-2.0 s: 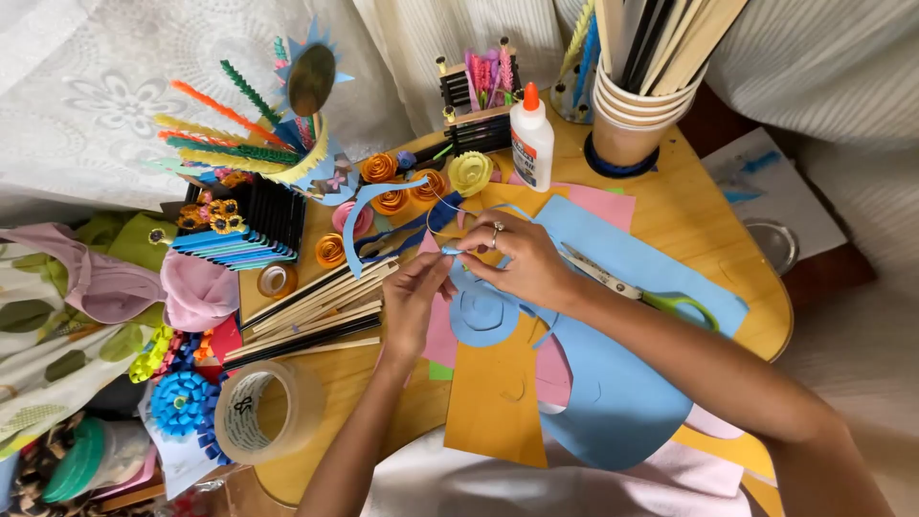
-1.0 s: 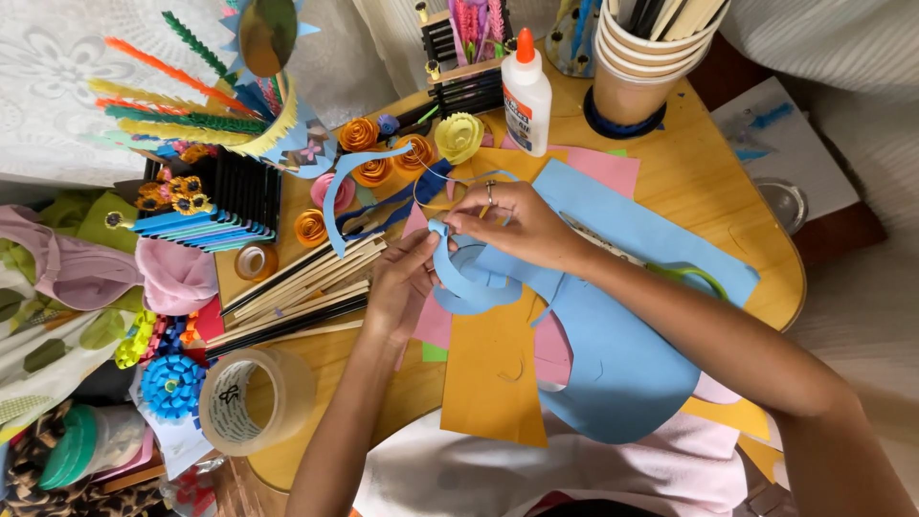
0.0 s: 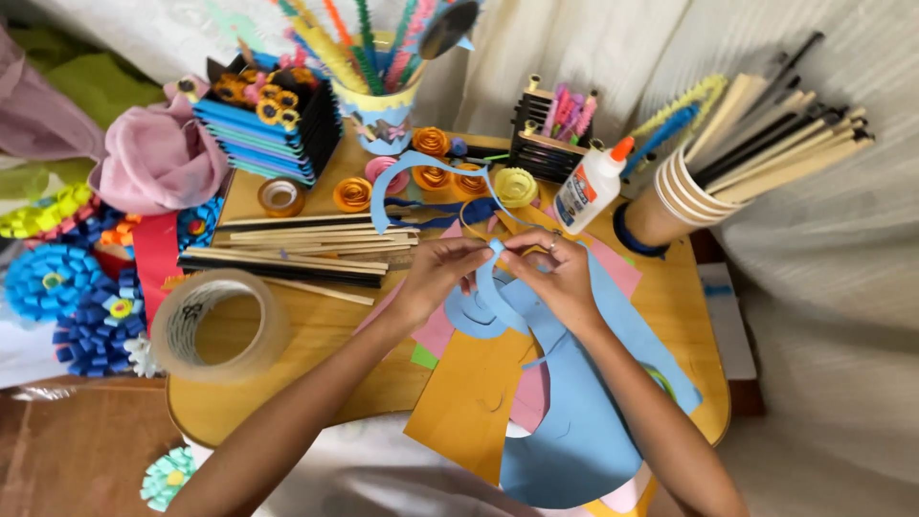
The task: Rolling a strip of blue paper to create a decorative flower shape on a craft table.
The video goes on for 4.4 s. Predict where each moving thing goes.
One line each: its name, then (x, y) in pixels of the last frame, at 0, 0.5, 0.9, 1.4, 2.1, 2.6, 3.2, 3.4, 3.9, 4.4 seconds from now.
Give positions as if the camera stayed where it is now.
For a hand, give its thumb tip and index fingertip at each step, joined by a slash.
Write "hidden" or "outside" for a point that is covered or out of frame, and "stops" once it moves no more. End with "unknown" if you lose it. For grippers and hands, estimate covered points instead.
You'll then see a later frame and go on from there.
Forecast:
blue paper spiral strip: (487, 296) (489, 301) (492, 303) (491, 307) (491, 307) (499, 310) (493, 314) (494, 300) (498, 293) (504, 279)
left hand: (487, 252)/(491, 250) (495, 258)/(502, 253) (496, 260)/(500, 252) (490, 260)/(496, 249) (496, 253)/(502, 248) (492, 252)/(499, 240) (496, 264)/(499, 247) (494, 252)/(497, 237) (507, 272)/(511, 259) (513, 265)/(515, 261)

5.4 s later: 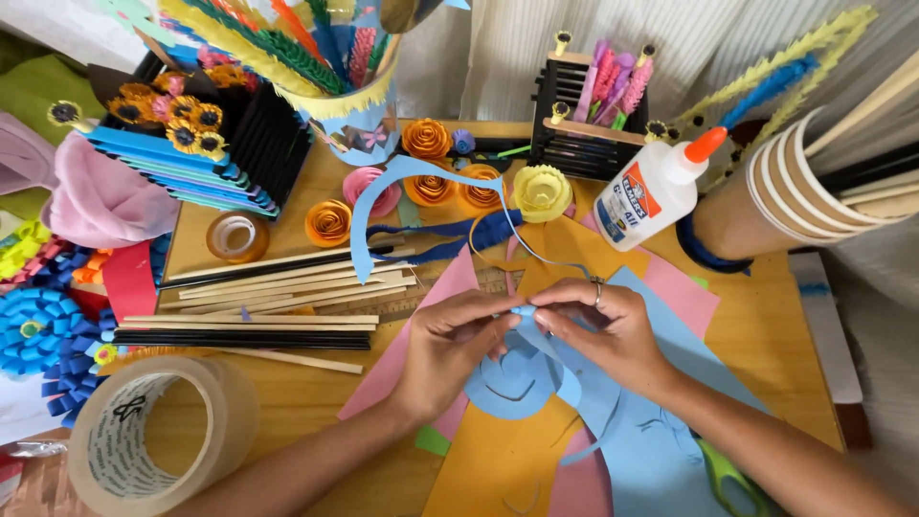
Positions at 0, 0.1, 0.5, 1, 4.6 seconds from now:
left hand: (516, 322)/(522, 299) (513, 323)/(523, 305) (517, 326)/(523, 286) (522, 326)/(525, 302) outside
right hand: (541, 316)/(531, 302) (539, 317)/(531, 305) (543, 322)/(536, 304) (535, 325)/(529, 307) (560, 325)/(557, 302)

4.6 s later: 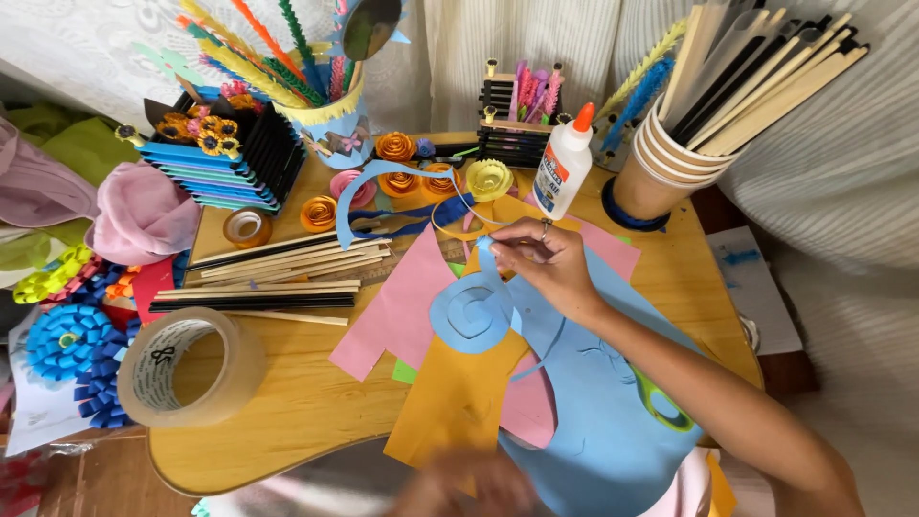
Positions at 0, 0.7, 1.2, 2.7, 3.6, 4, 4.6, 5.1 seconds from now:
blue paper spiral strip: (474, 304) (476, 304) (473, 297) (482, 288) (474, 290) stops
left hand: (516, 499)/(528, 501) (483, 263)/(485, 259) (484, 265)/(482, 251) (492, 267)/(494, 265) (480, 265)/(481, 279) (490, 265)/(490, 270) (483, 258)/(489, 262) (484, 258)/(486, 256)
right hand: (497, 253)/(494, 238) (489, 255)/(486, 240) (485, 251)/(482, 244) (499, 253)/(496, 239) (487, 268)/(475, 238) (491, 267)/(480, 244) (496, 251)/(487, 244) (490, 257)/(490, 249)

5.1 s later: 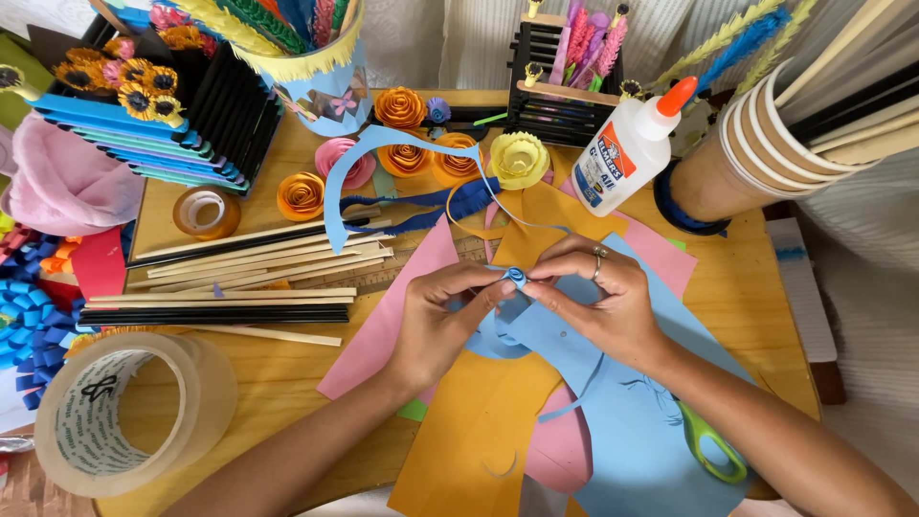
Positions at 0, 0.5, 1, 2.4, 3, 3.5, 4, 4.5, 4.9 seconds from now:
left hand: (515, 284)/(518, 282) (514, 293)/(526, 282) (516, 287)/(525, 282) (514, 288)/(521, 279) (514, 292)/(522, 282) (507, 280)/(520, 263) (512, 286)/(515, 287) (507, 286)/(513, 274) (509, 285)/(514, 273)

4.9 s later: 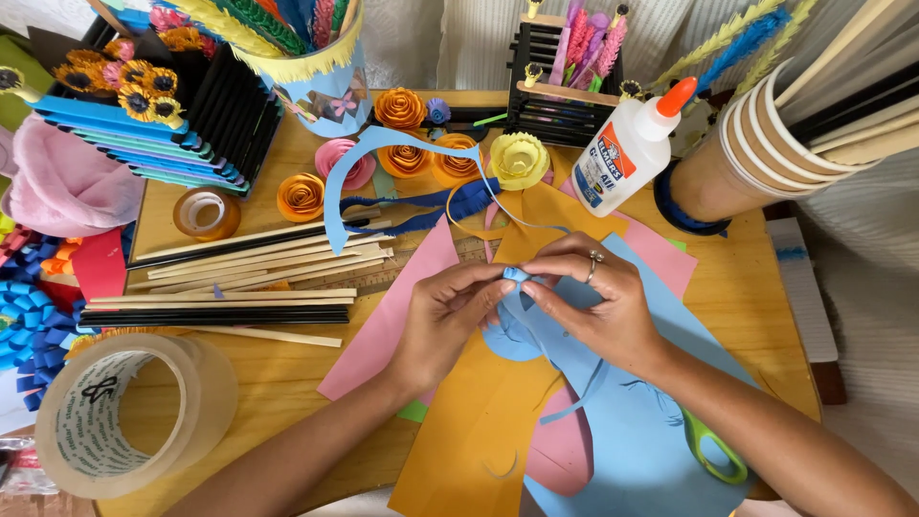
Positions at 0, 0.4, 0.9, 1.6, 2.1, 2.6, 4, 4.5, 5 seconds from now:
blue paper spiral strip: (514, 319) (516, 313) (520, 316) (517, 322) (523, 321) (531, 336) (543, 390) (530, 337) (516, 325)
large blue paper sheet: (638, 398) (638, 398) (638, 398) (638, 398) (638, 398) (669, 444) (656, 440) stops
left hand: (509, 287)/(515, 275) (530, 313)/(529, 294) (518, 308)/(526, 294) (518, 302)/(517, 303) (516, 302)/(515, 302) (507, 301)/(511, 299) (514, 335)/(529, 334) (506, 295)/(504, 282) (495, 289)/(501, 270)
right hand: (526, 283)/(520, 266) (532, 286)/(534, 269) (534, 281)/(536, 266) (540, 277)/(527, 263) (560, 384)/(554, 295) (624, 379)/(618, 374) (592, 341)/(580, 313) (519, 283)/(515, 260) (509, 279)/(513, 258)

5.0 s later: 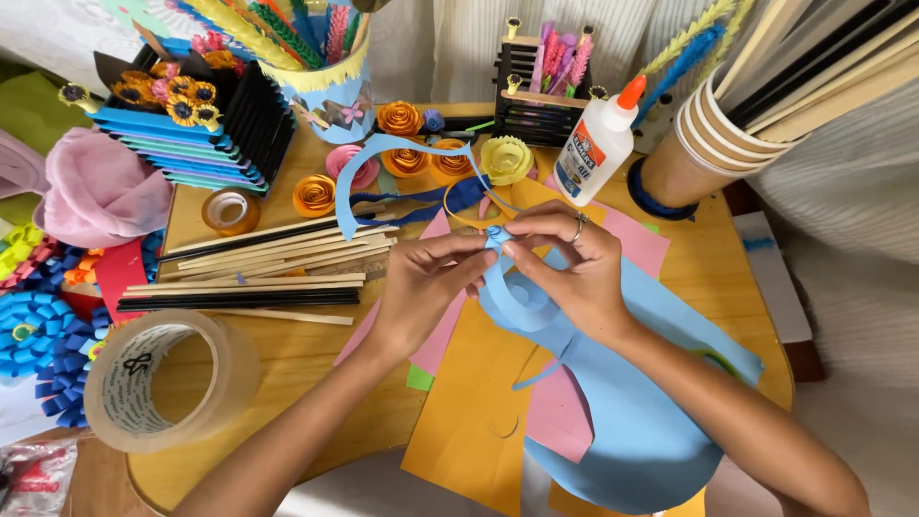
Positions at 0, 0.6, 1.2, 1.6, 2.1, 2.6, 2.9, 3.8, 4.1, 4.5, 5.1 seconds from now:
left hand: (493, 257)/(498, 241) (496, 257)/(503, 238) (517, 278)/(514, 256) (502, 272)/(510, 257) (496, 268)/(506, 258) (498, 262)/(510, 254) (501, 264)/(504, 265) (501, 263)/(505, 256) (501, 266)/(510, 258) (507, 273)/(508, 260) (500, 272)/(499, 255)
right hand: (504, 247)/(507, 228) (519, 249)/(507, 228) (520, 254)/(518, 233) (514, 256)/(517, 232) (510, 262)/(506, 249) (518, 259)/(510, 237) (512, 265)/(508, 243) (514, 258)/(501, 250) (514, 262)/(504, 239) (519, 256)/(514, 238) (514, 258)/(508, 244)

